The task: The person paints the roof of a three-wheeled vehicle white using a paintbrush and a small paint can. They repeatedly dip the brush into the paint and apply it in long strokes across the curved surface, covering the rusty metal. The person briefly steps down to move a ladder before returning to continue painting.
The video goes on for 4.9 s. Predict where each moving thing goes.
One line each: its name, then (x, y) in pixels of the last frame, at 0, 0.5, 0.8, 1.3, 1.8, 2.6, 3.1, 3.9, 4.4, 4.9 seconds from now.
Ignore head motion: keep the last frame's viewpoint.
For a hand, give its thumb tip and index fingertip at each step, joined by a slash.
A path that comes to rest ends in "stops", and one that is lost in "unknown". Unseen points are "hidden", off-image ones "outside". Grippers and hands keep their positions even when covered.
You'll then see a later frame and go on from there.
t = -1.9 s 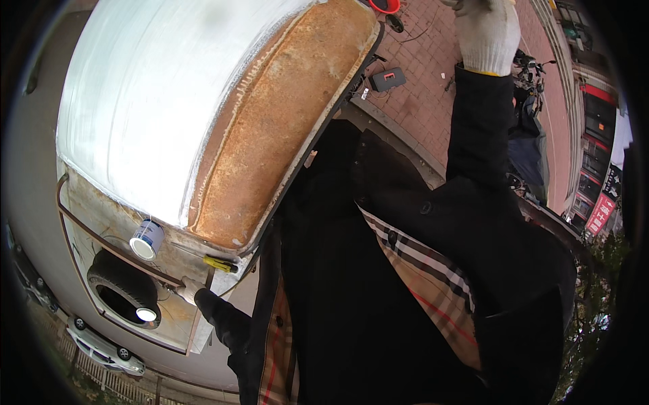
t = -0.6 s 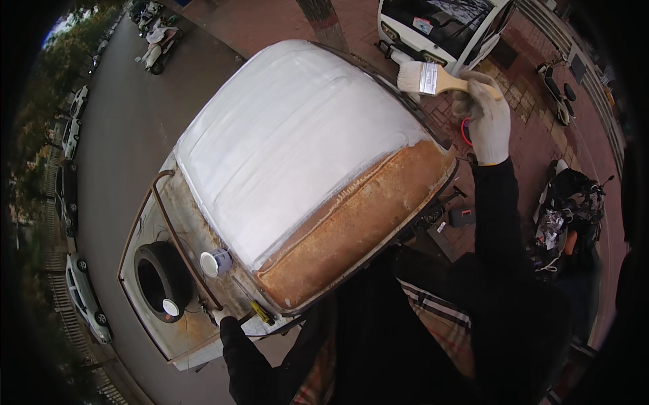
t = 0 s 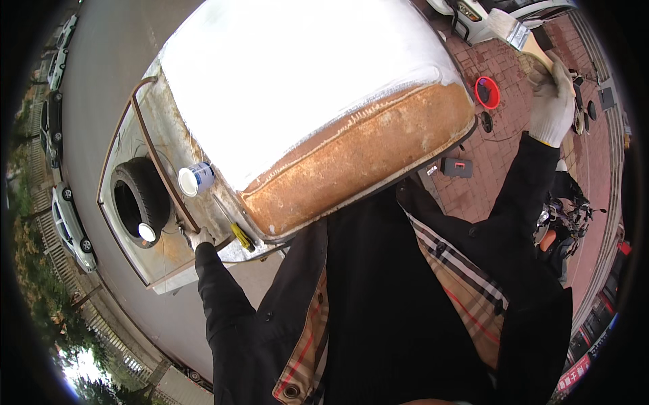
wooden-handled paintbrush: (527, 44) outside outside outside outside outside outside (206, 48) (314, 114) (473, 231)
left hand: (202, 228)/(194, 228) (199, 219)/(192, 223) (201, 225)/(194, 228) (204, 221)/(196, 229) (203, 223)/(197, 228) (199, 211)/(195, 212) (194, 211)/(195, 211) (196, 204)/(194, 203) (195, 209)/(190, 210) (194, 206)/(175, 191)
right hand: (557, 66)/(547, 52) outside outside outside outside outside outside (229, 28)/(216, 38) (362, 140)/(356, 132) (478, 250)/(475, 247)

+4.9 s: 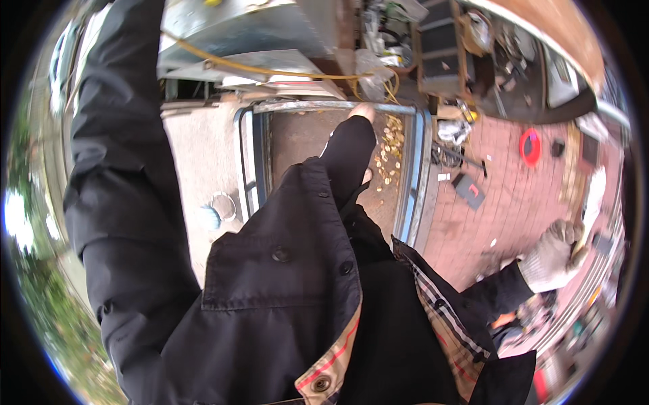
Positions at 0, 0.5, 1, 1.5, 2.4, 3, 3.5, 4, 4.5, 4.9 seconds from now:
wooden-handled paintbrush: (589, 218) (483, 337) (391, 361) (358, 393) (161, 285) (172, 252) (129, 291) (139, 323) (181, 323) (209, 321)
left hand: outside outside (484, 187)/(494, 157) (373, 361)/(373, 352) (246, 382)/(260, 390) (256, 388)/(267, 396) (232, 377)/(239, 383) (235, 378)/(240, 382) (237, 385)/(242, 389) unknown
right hand: (585, 252)/(579, 247) (464, 371)/(474, 356) (375, 373)/(384, 363) (341, 394)/(349, 386) (170, 289)/(169, 283) (180, 255)/(185, 259) (137, 288)/(141, 287) (146, 321)/(147, 318) (146, 314)/(149, 311) (138, 320)/(141, 318)

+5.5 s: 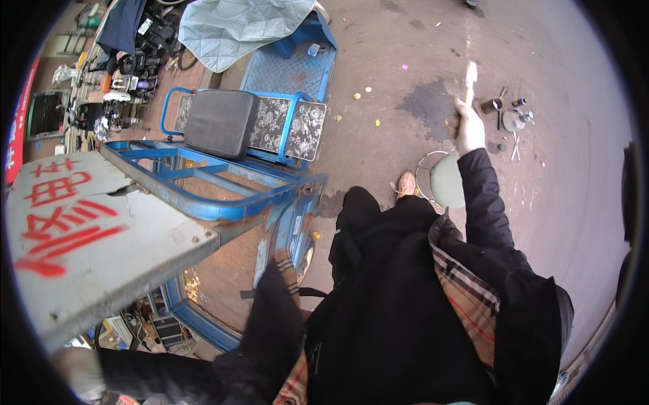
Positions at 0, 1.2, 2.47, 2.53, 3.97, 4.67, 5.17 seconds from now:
wooden-handled paintbrush: (469, 89) (330, 92) (338, 94) (341, 93) hidden hidden hidden
blue cargo tricycle with a sign: (228, 192) (248, 162) (241, 187) (241, 189) (249, 191) stops
right hand: (459, 103)/(456, 112) (329, 97)/(329, 99) (334, 96)/(333, 99) (337, 98)/(336, 100) outside/(472, 400) outside/(455, 389) unknown

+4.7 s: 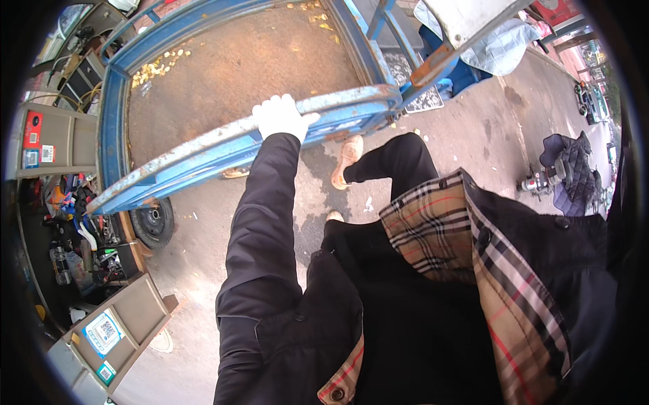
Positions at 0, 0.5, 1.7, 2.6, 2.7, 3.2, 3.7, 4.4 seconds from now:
left hand: (317, 115)/(285, 104) (307, 127)/(296, 120) (225, 12)/(223, 22) unknown

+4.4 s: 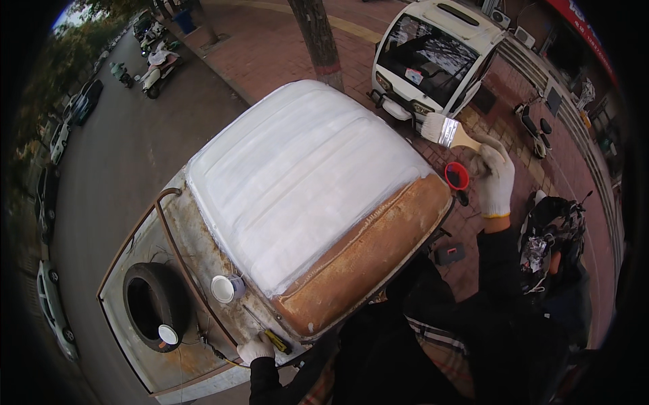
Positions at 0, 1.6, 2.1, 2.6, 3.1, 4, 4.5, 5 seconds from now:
wooden-handled paintbrush: (456, 136) (208, 279) (385, 78) (403, 56) (311, 69) (319, 76) (303, 77) (322, 72)
left hand: (259, 333)/(259, 343) (267, 331)/(270, 343) (259, 341)/(257, 350) (268, 357)/(257, 359) stops
right hand: (490, 146)/(481, 135) (204, 278)/(208, 275) (400, 64)/(394, 68) (414, 46)/(408, 49) (317, 57)/(316, 62) (318, 63)/(319, 69) (298, 67)/(301, 68) (321, 61)/(324, 63)

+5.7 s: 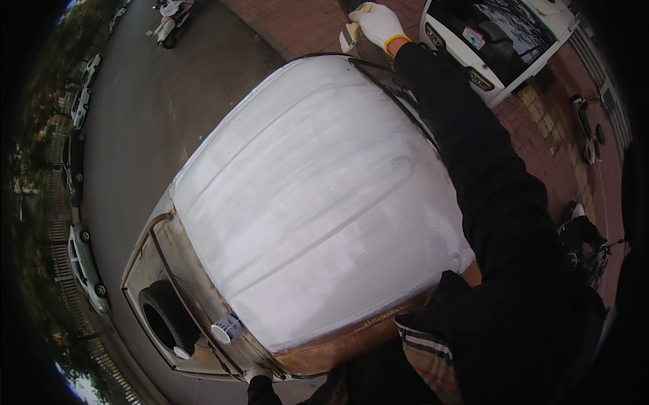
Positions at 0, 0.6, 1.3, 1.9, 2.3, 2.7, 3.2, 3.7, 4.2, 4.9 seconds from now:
wooden-handled paintbrush: (350, 35) (340, 55) (363, 38) (387, 42) (375, 30) (202, 290) (199, 348) (217, 334) (215, 328) (217, 324)
left hand: (269, 367)/(260, 367) (271, 367)/(261, 367) (269, 365)/(259, 367) (268, 365)/(258, 364) (271, 365)/(263, 362) (270, 361)/(270, 357) stops
right hand: (350, 16)/(355, 17) (337, 31)/(342, 31) (362, 18)/(368, 20) (391, 24)/(391, 29) (411, 23)/(397, 19) (205, 301)/(204, 273) (202, 354)/(200, 341) (215, 339)/(214, 327) (203, 322)/(211, 316) (211, 314)/(217, 313)

